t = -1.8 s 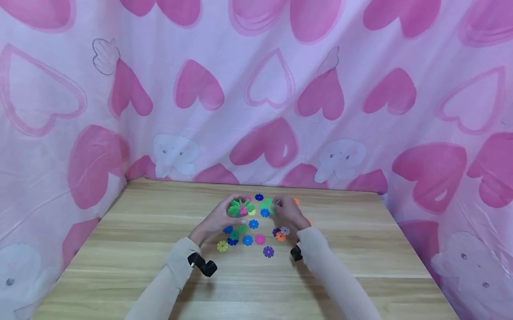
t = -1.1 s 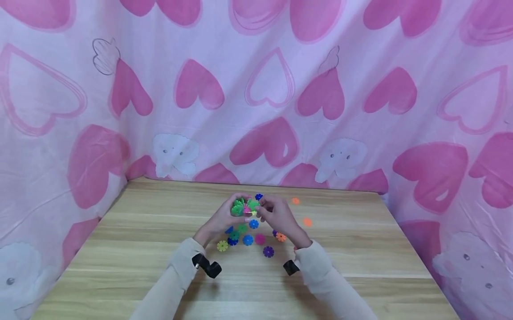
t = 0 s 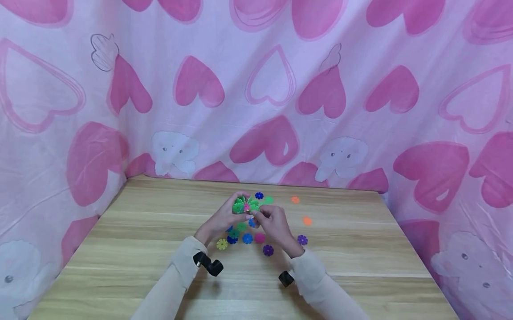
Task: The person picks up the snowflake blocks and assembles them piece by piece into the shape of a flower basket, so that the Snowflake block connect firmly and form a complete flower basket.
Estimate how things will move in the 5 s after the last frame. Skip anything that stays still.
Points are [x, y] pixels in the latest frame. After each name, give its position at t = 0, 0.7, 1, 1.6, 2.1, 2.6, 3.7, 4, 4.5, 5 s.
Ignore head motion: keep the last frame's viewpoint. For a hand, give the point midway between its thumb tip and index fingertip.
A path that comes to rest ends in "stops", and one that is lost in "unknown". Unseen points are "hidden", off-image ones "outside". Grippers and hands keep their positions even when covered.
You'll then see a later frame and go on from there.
light green snowflake block: [269, 199] [269, 199] [269, 199] [269, 199] hidden hidden [248, 204] stops
right hand: [254, 219] [252, 217] [251, 216] [268, 198] [270, 204] [273, 208] [251, 210] [251, 212] [250, 217] [250, 217]

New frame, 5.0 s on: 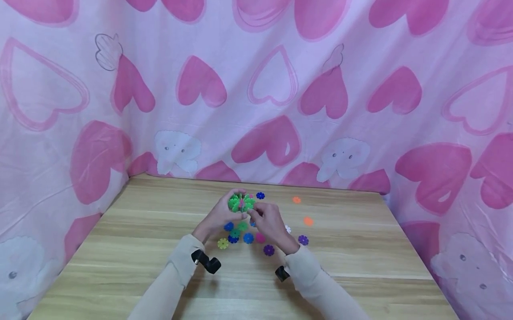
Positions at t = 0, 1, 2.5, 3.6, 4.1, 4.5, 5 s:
blue snowflake block: [253, 223] [253, 223] [259, 210] [254, 214] [252, 213] [248, 216] [245, 212]

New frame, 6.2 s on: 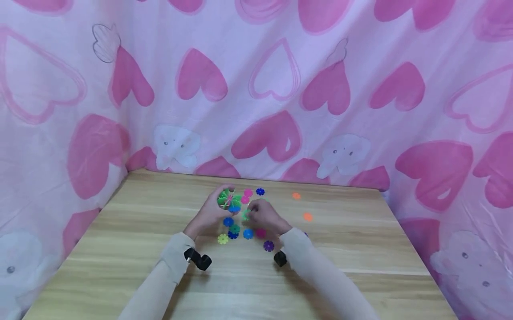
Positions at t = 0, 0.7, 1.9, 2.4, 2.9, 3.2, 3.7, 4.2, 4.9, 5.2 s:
blue snowflake block: [234, 210] [240, 215] [230, 205] [221, 202] [218, 206] [219, 207] [225, 209] [224, 209] [225, 208] [221, 195]
light green snowflake block: [245, 215] [249, 212] [239, 202] [232, 204] [230, 208] [229, 208] [235, 211] [235, 211] [235, 211] [230, 203]
right hand: [247, 215] [251, 213] [247, 200] [241, 206] [239, 210] [248, 201] [247, 211] [248, 210] [244, 207] [242, 202]

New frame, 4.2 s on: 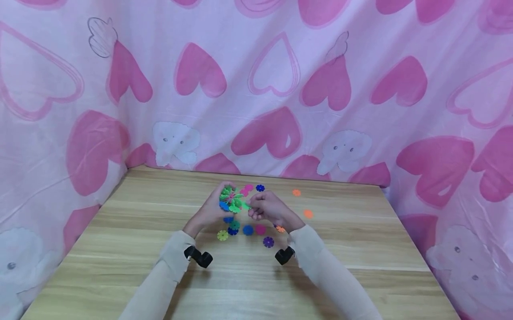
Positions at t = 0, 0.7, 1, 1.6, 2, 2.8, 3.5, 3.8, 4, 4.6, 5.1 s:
green and pink snowflake block basket: [231, 198] [232, 199] [230, 193] [222, 192] [225, 194] [232, 197] [233, 198] [233, 199] [232, 192] [225, 193] [228, 197]
blue snowflake block: [224, 206] [224, 206] [221, 192] [209, 190] [212, 191] [219, 193] [221, 194] [221, 194] [222, 186] [214, 184] [217, 185]
dark green snowflake block: [235, 226] [235, 226] [235, 226] [235, 226] [237, 220] [246, 206] [246, 205] [245, 205] [242, 201] hidden hidden
left hand: [235, 201] [236, 196] [234, 191] [226, 191] [228, 193] [237, 198] [238, 199] [236, 197] [233, 191] [229, 191] [231, 195]
right hand: [247, 207] [243, 204] [242, 199] [235, 222] [235, 225] [248, 206] [248, 207] [245, 206] [245, 200] [255, 217] [256, 230]

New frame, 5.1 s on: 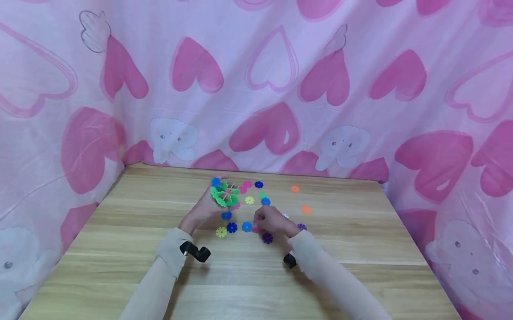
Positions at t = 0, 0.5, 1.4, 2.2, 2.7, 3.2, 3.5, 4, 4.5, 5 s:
blue snowflake block: [216, 182] [223, 184] [224, 183] [219, 173] [221, 175] [224, 178] [227, 180] [231, 182] stops
pink snowflake block: [257, 228] [248, 207] [245, 210] [234, 197] [230, 203] [229, 207] [230, 209] [233, 211] stops
pink snowflake block: [236, 206] [236, 206] [236, 206] [236, 206] [238, 206] [239, 205] [248, 199] [245, 207] stops
left hand: [230, 192] [236, 198] [234, 198] [229, 187] [230, 191] [233, 198] stops
right hand: [255, 227] [247, 206] [242, 205] [242, 194] [233, 207] [240, 208] [247, 200] [245, 208] [246, 209] [242, 206]

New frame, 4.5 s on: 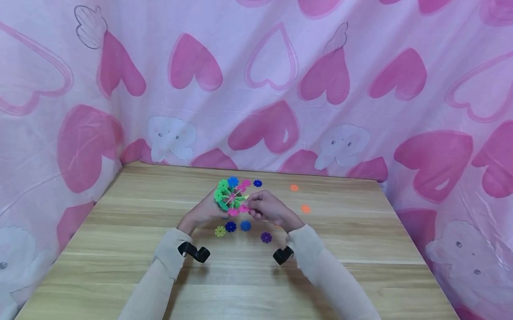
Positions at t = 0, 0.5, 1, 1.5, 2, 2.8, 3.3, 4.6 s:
green and pink snowflake block basket: [230, 197] [230, 196] [230, 185] [223, 188] [221, 193] [224, 192] [227, 193] [225, 188]
dark green snowflake block: [223, 205] [219, 199] [214, 194] [210, 188] [208, 192] [211, 192] stops
pink snowflake block: [233, 212] [233, 210] [229, 197] [215, 199] [213, 204] [215, 203] [219, 204] [217, 199]
pink snowflake block: [244, 208] [240, 209] [237, 200] [226, 202] [224, 206] [227, 207] [230, 207] [229, 202]
pink snowflake block: [241, 188] [241, 188] [241, 188] [241, 188] [241, 188] [246, 184] [241, 205] [237, 199]
left hand: [236, 199] [235, 198] [227, 188] [225, 188] [226, 194] [229, 194] [231, 194] [228, 187]
right hand: [245, 208] [241, 205] [239, 196] [244, 189] [239, 189] [245, 183] [241, 204] [238, 194]

